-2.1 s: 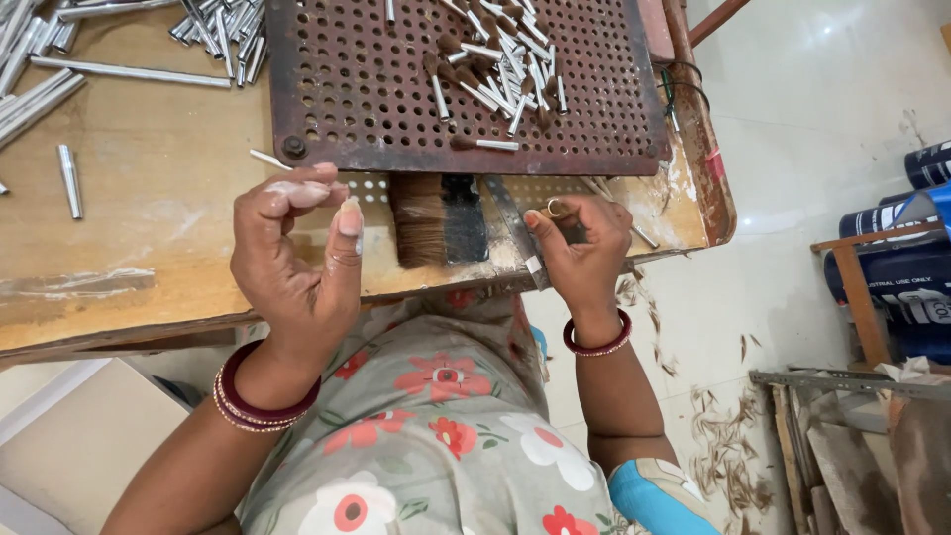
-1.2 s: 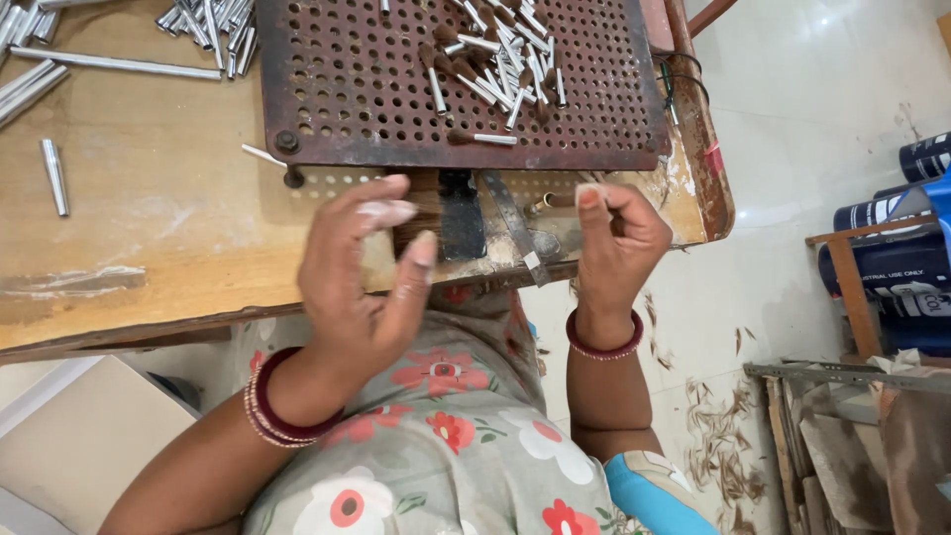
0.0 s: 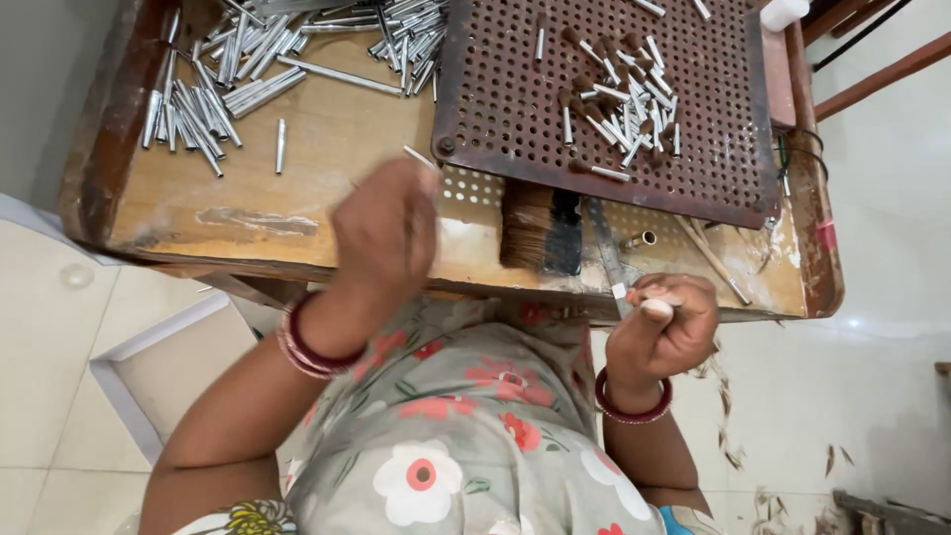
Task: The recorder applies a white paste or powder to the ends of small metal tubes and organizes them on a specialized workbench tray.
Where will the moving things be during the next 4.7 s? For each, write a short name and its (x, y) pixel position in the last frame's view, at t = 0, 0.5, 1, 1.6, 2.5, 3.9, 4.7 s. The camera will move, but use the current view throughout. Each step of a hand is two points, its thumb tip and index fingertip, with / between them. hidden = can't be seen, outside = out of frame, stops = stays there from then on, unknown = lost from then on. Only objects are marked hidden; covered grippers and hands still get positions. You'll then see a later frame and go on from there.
small silver metal tube: (419, 158) (397, 144) (591, 301) (586, 305) (592, 312) (522, 242) (549, 270)
wooden stick with metal tip: (713, 260) (713, 260) (713, 260) (713, 260) (713, 260) (594, 305) (680, 249)
left hand: (421, 183)/(428, 177) (390, 147)/(381, 141) (546, 307)/(575, 282) (557, 305)/(577, 282) (566, 318)/(578, 301) (521, 250)/(525, 246) (552, 282)/(541, 281)
right hand: (654, 305)/(656, 293) (645, 297)/(651, 280) (636, 308)/(622, 294) (593, 319)/(608, 298) (594, 372)/(617, 297) (617, 332)/(632, 318) (692, 269)/(700, 249)

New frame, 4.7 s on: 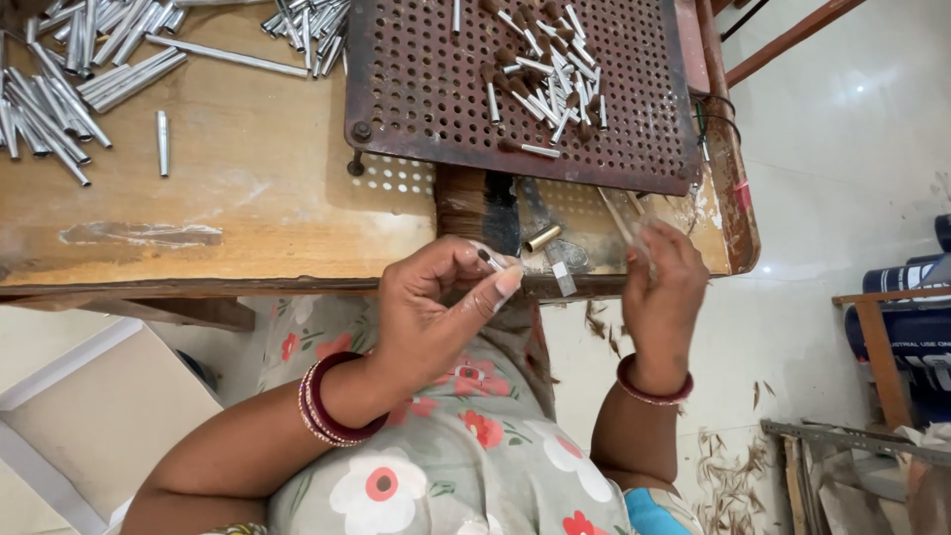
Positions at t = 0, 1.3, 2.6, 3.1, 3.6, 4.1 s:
small silver metal tube: (498, 265) (535, 313) (575, 324) hidden hidden hidden
small brass cup: (542, 238) (542, 238) (542, 238) (542, 238) (563, 230) (588, 219)
wooden stick with metal tip: (624, 230) (657, 233) stops
left hand: (502, 277)/(491, 277) (531, 327)/(526, 317) (558, 328)/(555, 314) (487, 255)/(474, 224) (446, 223)/(433, 194) (484, 252)/(461, 191)
right hand: (637, 247)/(643, 228) (524, 334)/(536, 325) (583, 330)/(606, 327) (567, 235)/(577, 223) (561, 249)/(553, 224) (561, 247)/(580, 234)

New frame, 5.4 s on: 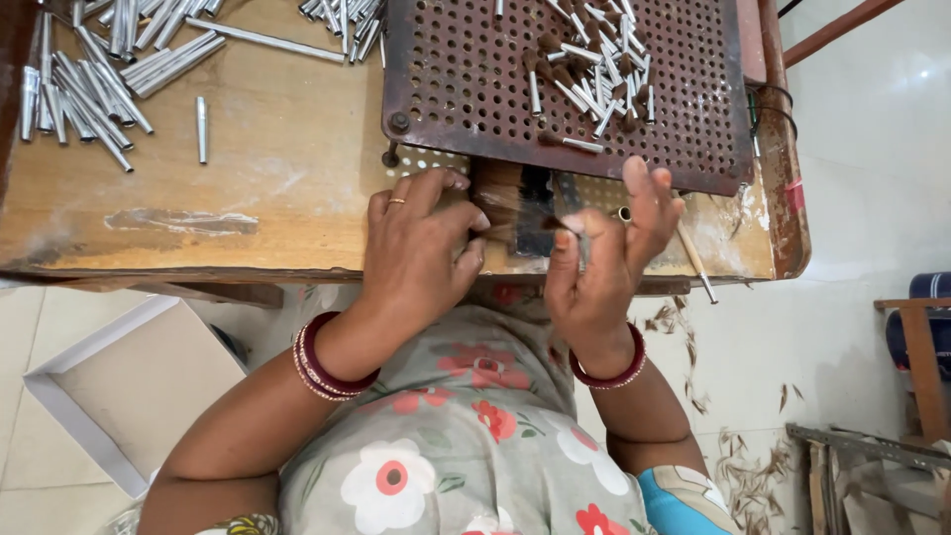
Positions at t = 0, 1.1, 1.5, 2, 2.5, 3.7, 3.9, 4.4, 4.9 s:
tuft of brown bristles: (541, 220) (642, 213) hidden hidden hidden hidden hidden (639, 203) (621, 267)
left hand: (478, 249)/(477, 224) (632, 246)/(644, 187) (615, 225)/(641, 182) (609, 225)/(642, 179) (506, 183)/(489, 187) (481, 180)/(462, 169) (483, 179)/(460, 165) (502, 189)/(483, 167) (612, 262)/(598, 265)
right hand: (560, 228)/(565, 222) (661, 217)/(654, 213) (648, 215)/(644, 218) (615, 259)/(661, 189) (621, 224)/(659, 191) (605, 216)/(633, 219) (608, 215)/(635, 216) (635, 198)/(642, 200) (650, 279)/(636, 265)

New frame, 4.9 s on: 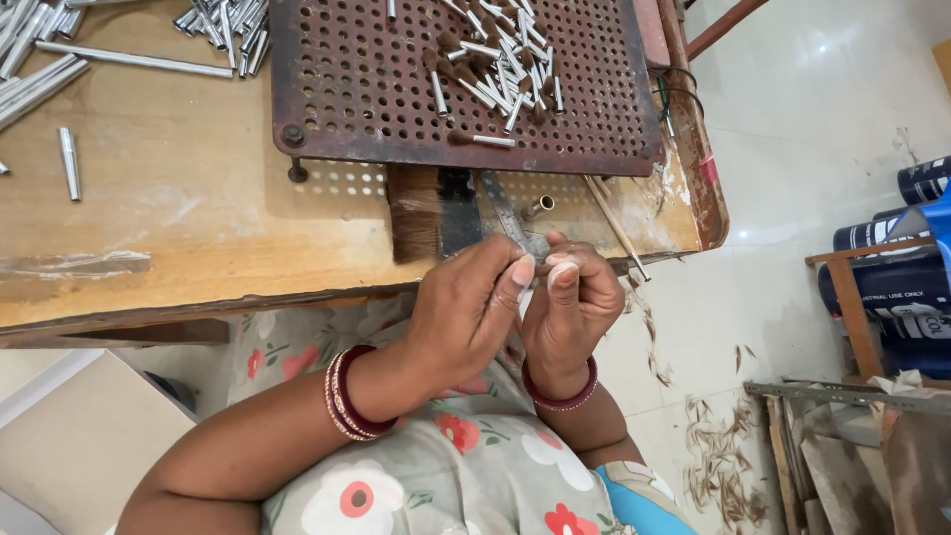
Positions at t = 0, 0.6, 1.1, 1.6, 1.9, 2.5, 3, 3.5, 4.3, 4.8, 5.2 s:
small silver metal tube: (70, 163) (70, 163) (100, 158) (487, 285) (501, 287) (500, 295) (493, 295) (502, 303) (481, 276) (400, 228) (426, 240)
wooden stick with metal tip: (615, 226) (615, 226) (615, 226) (615, 226) (615, 226) (615, 226) (615, 226) (615, 226) (615, 226) (598, 234) (504, 287)
tuft of brown bristles: (541, 267) (544, 268) (547, 268) (508, 282) (518, 286) hidden hidden hidden hidden hidden hidden
left hand: (527, 266)/(517, 269) (510, 287)/(500, 292) (109, 165)/(46, 147) (455, 294)/(464, 267) (459, 300)/(479, 273) (474, 302)/(478, 279) (478, 303)/(475, 285) (485, 317)/(484, 292) (474, 288)/(478, 275) (401, 236)/(403, 234) (421, 249)/(427, 246)
right hand: (571, 276)/(559, 263) (521, 284)/(530, 276) (567, 274)/(572, 259) (538, 286)/(524, 273) (542, 287)/(530, 275) (511, 305)/(520, 284) (513, 309)/(527, 288) (499, 393)/(530, 259) (496, 292)/(512, 282) (612, 252)/(626, 247) (536, 302)/(553, 298)

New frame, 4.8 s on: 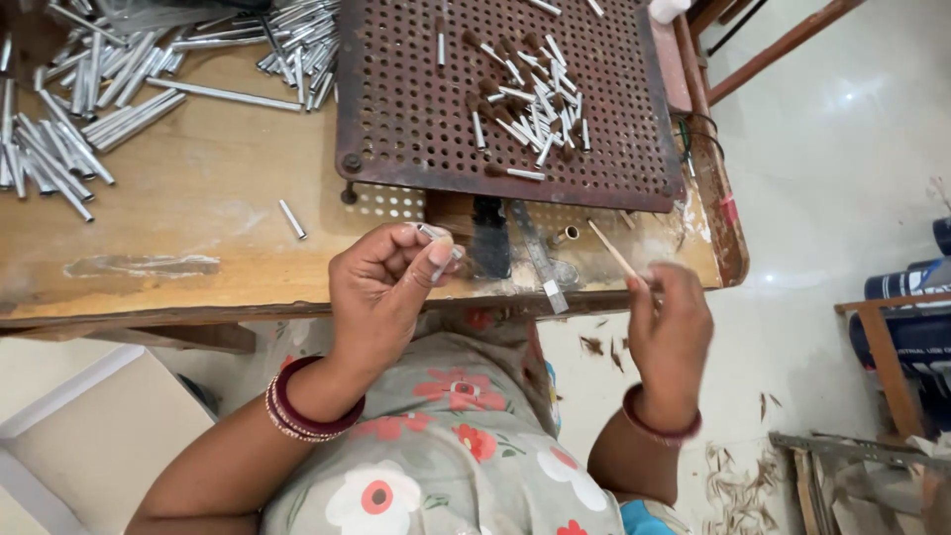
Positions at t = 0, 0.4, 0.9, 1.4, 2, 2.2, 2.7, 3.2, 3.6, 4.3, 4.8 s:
small silver metal tube: (438, 241) (462, 254) (461, 259) (520, 312) (523, 337) (527, 342) (523, 332) (597, 327) (582, 330) (545, 332) hidden
wooden stick with metal tip: (623, 260) (532, 301) (554, 301) (645, 247) stops
tuft of brown bristles: hidden hidden (441, 248) (508, 302) hidden hidden hidden (592, 309) (575, 313) (542, 304) hidden
left hand: (439, 248)/(441, 247) (457, 261)/(462, 259) (465, 271)/(456, 274) (520, 328)/(523, 311) (498, 310)/(501, 318) (495, 309)/(502, 318) (523, 337)/(518, 325) (538, 381)/(533, 354) (531, 370)/(520, 350) (548, 328)/(533, 332) (456, 277)/(448, 209)
right hand: (636, 278)/(649, 274) (561, 319)/(578, 316) (565, 307)/(584, 301) (537, 333)/(549, 303) (524, 355)/(540, 336) (529, 359)/(545, 343) (515, 372)/(529, 365) (601, 336)/(610, 327) (589, 341)/(590, 332) (535, 368)/(550, 347) (549, 171)/(578, 148)

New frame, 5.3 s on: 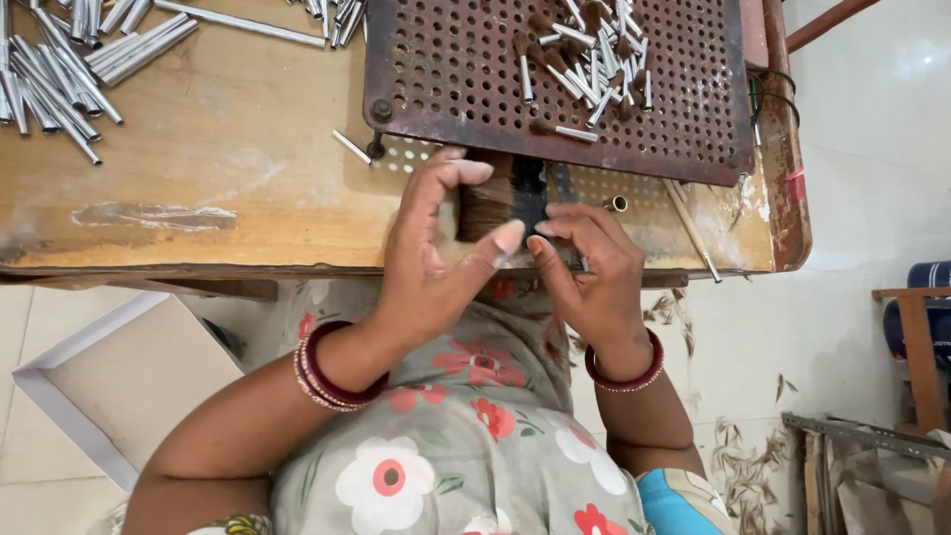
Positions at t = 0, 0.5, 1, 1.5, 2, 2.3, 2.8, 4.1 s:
tuft of brown bristles: hidden hidden hidden (513, 210) (535, 255) (541, 274) (578, 281) (633, 213)
left hand: (509, 233)/(480, 177) (439, 206)/(431, 189) (464, 244)/(465, 207) (466, 232)/(467, 215) (530, 262)/(508, 266) (538, 283)/(515, 290) (554, 276)/(538, 285) (592, 222)/(607, 205)
right hand: (537, 241)/(548, 224) (487, 251)/(494, 234) (487, 221)/(499, 215) (516, 209)/(525, 204) (543, 269)/(555, 261) (543, 290)/(552, 275) (549, 324)/(573, 258) (625, 220)/(629, 204)

